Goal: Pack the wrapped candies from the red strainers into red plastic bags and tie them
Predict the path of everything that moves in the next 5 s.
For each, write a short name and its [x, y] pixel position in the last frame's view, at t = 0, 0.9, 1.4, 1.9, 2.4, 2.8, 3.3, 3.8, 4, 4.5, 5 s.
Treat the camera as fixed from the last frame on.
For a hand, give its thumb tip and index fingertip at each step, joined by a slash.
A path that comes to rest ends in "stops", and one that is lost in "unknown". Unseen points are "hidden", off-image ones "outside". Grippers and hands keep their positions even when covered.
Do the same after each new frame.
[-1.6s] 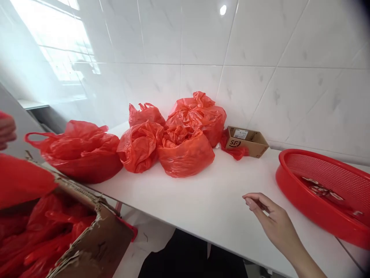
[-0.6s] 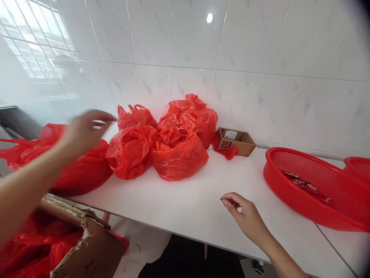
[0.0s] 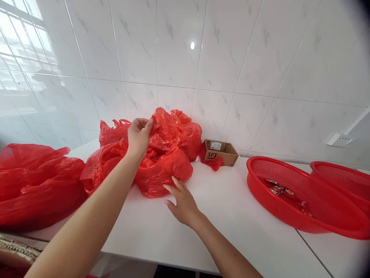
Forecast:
red plastic bag: [164, 131] [231, 175] [230, 207] [215, 199] [222, 211] [221, 218] [216, 211] [218, 217] [220, 226] [225, 252] [219, 240]
red plastic strainer: [298, 195] [298, 195] [298, 195] [298, 195] [298, 195] [298, 195] [298, 195] [298, 195] [296, 189] [272, 204] [276, 196]
red wrapped candies: hidden hidden hidden hidden hidden hidden hidden hidden hidden [263, 200] [264, 174]
left hand: [152, 120]/[151, 124] [184, 179]/[183, 178] [236, 220]/[230, 215] [216, 199]/[215, 211] [201, 215]/[203, 197] [199, 192]/[200, 194] [196, 212]/[199, 195] [198, 202]/[200, 192] [199, 206]/[198, 192] [201, 219]/[202, 203] [202, 210]/[199, 195]
right hand: [168, 200]/[166, 185] [270, 183]/[268, 182] [238, 182]/[235, 180] [225, 202]/[220, 201] [245, 223]/[230, 202] [249, 236]/[244, 234] [241, 220]/[239, 210] [248, 229]/[232, 208] [273, 197]/[269, 188] [271, 209]/[259, 190] [262, 176]/[257, 173]

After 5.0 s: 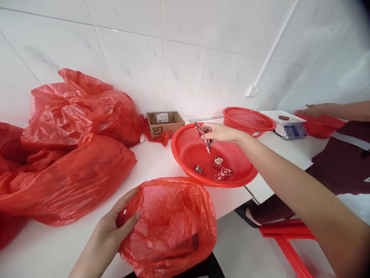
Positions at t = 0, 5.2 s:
red plastic bag: [168, 225] [116, 235]
right hand: [202, 141]/[198, 138] [149, 130]/[142, 128]

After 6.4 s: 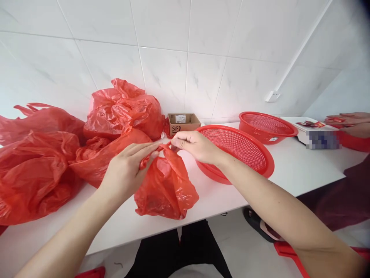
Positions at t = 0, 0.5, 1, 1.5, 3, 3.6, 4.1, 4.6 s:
red plastic bag: [165, 185] [160, 186] [162, 193] [166, 197] [182, 201] [169, 198] [161, 205] [164, 197]
left hand: [156, 157]/[162, 148] [147, 153]/[161, 153] [162, 160]/[163, 156] [149, 188]/[150, 174] [172, 208]/[178, 186] [157, 168]/[160, 183] [168, 167]/[169, 183] [163, 164]/[165, 181]
right hand: [171, 139]/[173, 149] [164, 134]/[167, 141] [161, 160]/[166, 145] [182, 178]/[180, 181] [177, 170]/[179, 167] [167, 159]/[161, 163] [166, 146]/[164, 139] [172, 149]/[175, 157]

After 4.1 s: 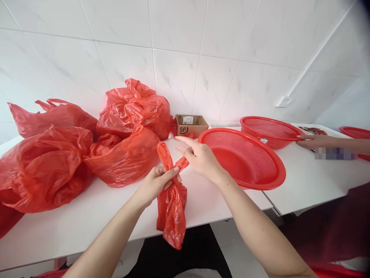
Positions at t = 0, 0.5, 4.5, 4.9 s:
red plastic bag: [172, 205] [176, 197] hidden hidden
red plastic bag: hidden hidden [99, 102] [178, 122]
left hand: [179, 168]/[179, 183] [175, 164]/[177, 182] [82, 105]/[86, 114] [169, 132]/[172, 146]
right hand: [179, 147]/[176, 139] [186, 149]/[188, 158] [137, 192]/[132, 184] [189, 134]/[184, 130]

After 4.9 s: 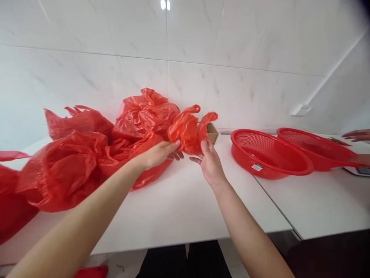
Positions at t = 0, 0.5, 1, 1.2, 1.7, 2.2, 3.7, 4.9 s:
red plastic bag: [190, 131] [212, 169] [207, 187] [215, 185] [205, 188] [205, 189] [216, 211] hidden
red plastic strainer: [270, 154] [270, 154] [270, 154] [270, 154] [270, 154] [263, 156] [248, 157] [248, 157]
red wrapped candies: hidden hidden hidden hidden hidden hidden [242, 163] [195, 188]
left hand: [181, 141]/[182, 154] [170, 166]/[172, 157] [187, 184]/[188, 188] [192, 186]/[195, 192] [190, 189]/[179, 188] [175, 181]/[182, 168] [174, 193]/[175, 189] unknown
right hand: [200, 144]/[195, 138] [234, 165]/[235, 157] [254, 176]/[259, 168] [211, 191]/[203, 195] [229, 194]/[218, 179] [242, 163]/[239, 157] [239, 157]/[239, 156] unknown

